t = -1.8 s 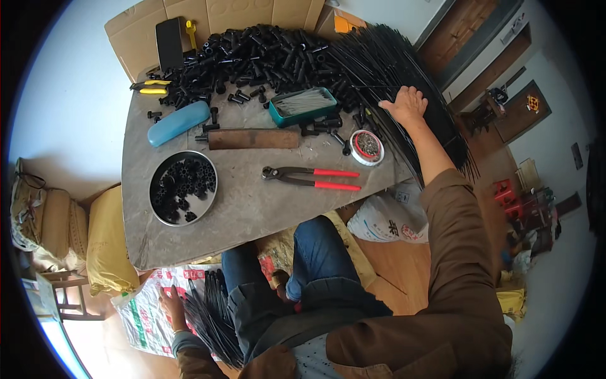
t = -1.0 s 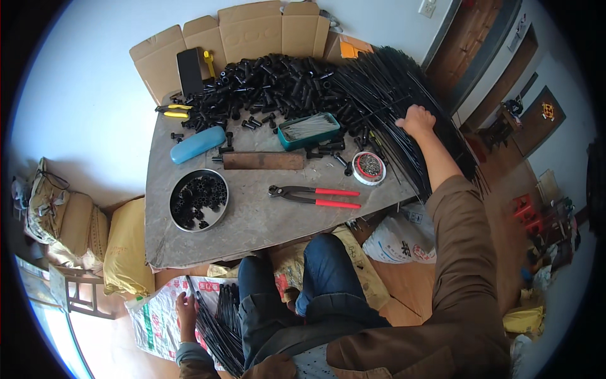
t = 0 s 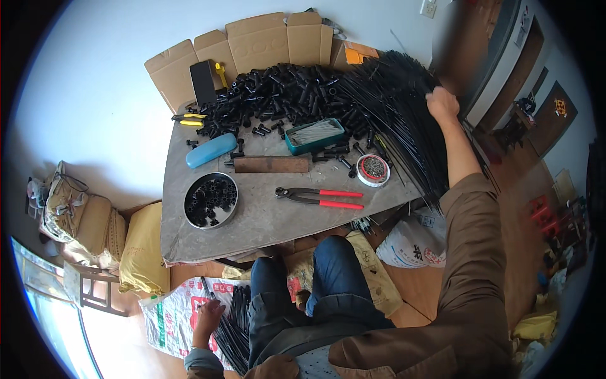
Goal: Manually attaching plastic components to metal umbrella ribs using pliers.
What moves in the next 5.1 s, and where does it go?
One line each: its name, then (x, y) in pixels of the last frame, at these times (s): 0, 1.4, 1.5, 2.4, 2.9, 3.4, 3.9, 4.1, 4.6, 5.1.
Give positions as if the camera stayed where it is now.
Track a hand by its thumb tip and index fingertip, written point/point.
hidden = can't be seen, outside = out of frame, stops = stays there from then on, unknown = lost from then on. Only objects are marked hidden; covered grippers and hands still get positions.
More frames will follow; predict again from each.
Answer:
bundle of black umbrella ribs: (431, 95) (224, 129) (235, 130) (291, 129) (296, 125) (293, 116) (289, 125) (272, 130) (266, 163) (271, 209)
left hand: (224, 308)/(220, 303) (193, 69)/(230, 79) (204, 68)/(237, 81) (285, 82)/(299, 82) (295, 92)/(307, 88) (291, 83)/(296, 84) (287, 85)/(291, 85) (276, 94)/(283, 88) (269, 131)/(288, 121) (280, 212)/(287, 204)
right hand: (431, 93)/(435, 92) (245, 194)/(250, 194) (257, 186)/(260, 183) (351, 162)/(343, 167) (372, 117)/(377, 118) (339, 136)/(342, 137) (314, 163)/(318, 162) (319, 171)/(317, 165) (293, 165)/(289, 139) (279, 149)/(261, 124)

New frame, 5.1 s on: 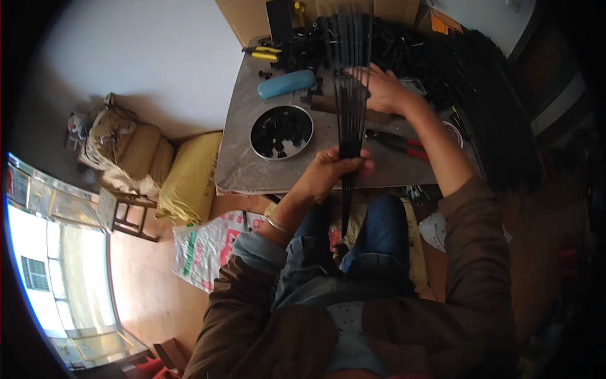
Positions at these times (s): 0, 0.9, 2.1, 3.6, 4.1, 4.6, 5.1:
bundle of black umbrella ribs: (349, 152) (355, 149) (360, 138) (364, 154) (358, 158) (358, 162) (358, 164)
left hand: (359, 157)/(367, 151) (347, 168)/(342, 108) (376, 125)/(383, 111) (384, 141)/(387, 119) (381, 143)/(379, 115) (381, 145)/(380, 122) (382, 143)/(366, 132)
right hand: (364, 95)/(349, 66) (353, 147)/(341, 151) (410, 60)/(409, 60) (390, 119)/(393, 110) (380, 122)/(388, 111) (371, 126)/(388, 112) (364, 128)/(377, 108)

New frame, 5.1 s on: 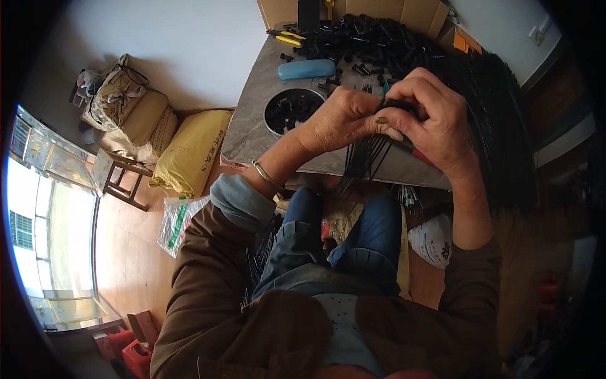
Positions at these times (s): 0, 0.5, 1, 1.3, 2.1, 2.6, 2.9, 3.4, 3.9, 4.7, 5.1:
bundle of black umbrella ribs: (369, 149) (366, 155) (367, 158) (361, 169) stops
left hand: (394, 134)/(380, 123) (369, 185)/(376, 146) (373, 186)/(369, 132) (367, 191)/(368, 136) stops
right hand: (382, 115)/(396, 99) (389, 83)/(391, 70) (419, 92)/(420, 90) (423, 83)/(424, 82) (389, 97)/(381, 93) (388, 98)/(382, 94) (385, 95)/(379, 93) (387, 97)/(381, 94) (383, 91)/(379, 88) (389, 94)/(384, 88) (388, 95)/(388, 94)

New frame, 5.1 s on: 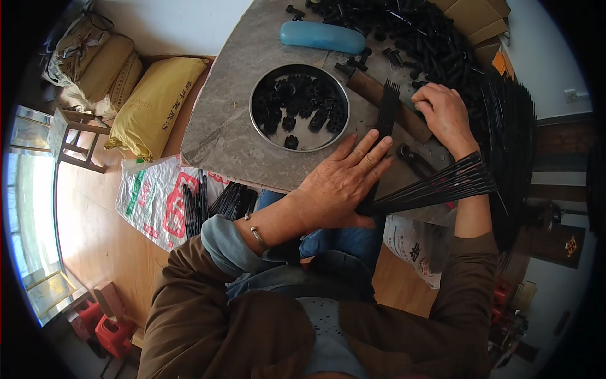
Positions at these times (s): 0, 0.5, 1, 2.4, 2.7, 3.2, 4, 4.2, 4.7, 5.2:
bundle of black umbrella ribs: (367, 202) (367, 201) (362, 208) hidden hidden hidden hidden (361, 212) (362, 208) (379, 188)
thin metal wire: hidden hidden (451, 108) (406, 102) (404, 102) (398, 97) (392, 91) (392, 90) (396, 91) hidden
left hand: (370, 223)/(389, 161) (369, 222)/(390, 162) (363, 233)/(384, 170) unknown
right hand: (421, 103)/(421, 101) (413, 91)/(414, 85) (456, 107)/(458, 106) (418, 100)/(413, 96) (418, 100)/(413, 96) (414, 98)/(409, 95) (409, 93)/(407, 86) (405, 91)/(403, 80) (412, 91)/(405, 76) (388, 148)/(381, 121)

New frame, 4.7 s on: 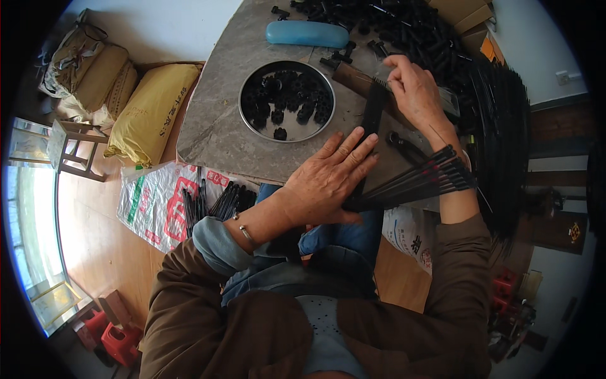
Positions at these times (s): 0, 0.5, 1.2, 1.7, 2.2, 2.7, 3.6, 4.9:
bundle of black umbrella ribs: (353, 197) (366, 173) (337, 273) (374, 214) (312, 229) (360, 264) (343, 280) (342, 270)
thin metal wire: hidden hidden hidden hidden hidden (359, 235) (345, 239) (375, 234)
thin metal wire: (381, 81) hidden hidden hidden hidden (361, 231) (350, 232) (379, 228)
left hand: (357, 218)/(375, 157) (359, 226)/(381, 187) (319, 283)/(320, 265) (385, 214)/(380, 223) (320, 233)/(325, 226) (386, 255)/(385, 249) (364, 252)/(371, 225) (359, 247)/(368, 231)
right hand: (396, 80)/(388, 66) (374, 136)/(363, 109) (333, 283)/(328, 279) (330, 290)/(318, 270) (291, 269)/(286, 258) (426, 211)/(407, 191) (390, 229)/(388, 230) (341, 255)/(332, 241)

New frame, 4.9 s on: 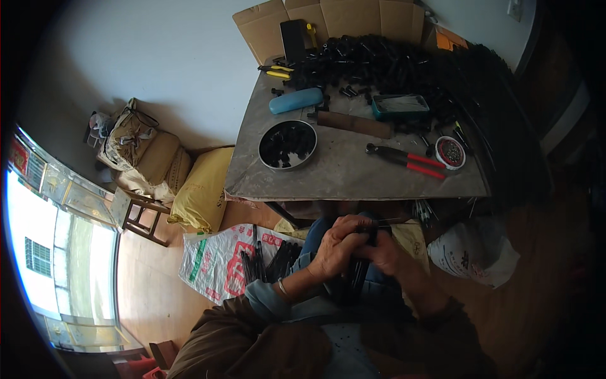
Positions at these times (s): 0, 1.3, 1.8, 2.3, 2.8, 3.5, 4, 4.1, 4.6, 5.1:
bundle of black umbrella ribs: (356, 263) (378, 251) (359, 256) (348, 267) stops
thin metal wire: (379, 226) hidden hidden (357, 224) (355, 226) (357, 223) (357, 223) (356, 224) (356, 222) (361, 224)
thin metal wire: (381, 220) hidden hidden (360, 217) stops
black plastic umbrella runner: hidden (358, 88) (334, 204) (323, 205) (325, 203) (322, 199) stops
left hand: (363, 236)/(371, 224) (366, 89)/(357, 90) (343, 203)/(349, 198) (334, 206)/(341, 200) (336, 203)/(339, 201) (337, 200)/(343, 198) (339, 200)/(342, 199) stops
right hand: (353, 250)/(346, 241) (380, 235)/(373, 232) (362, 230)/(352, 232) (348, 239)/(343, 240) stops

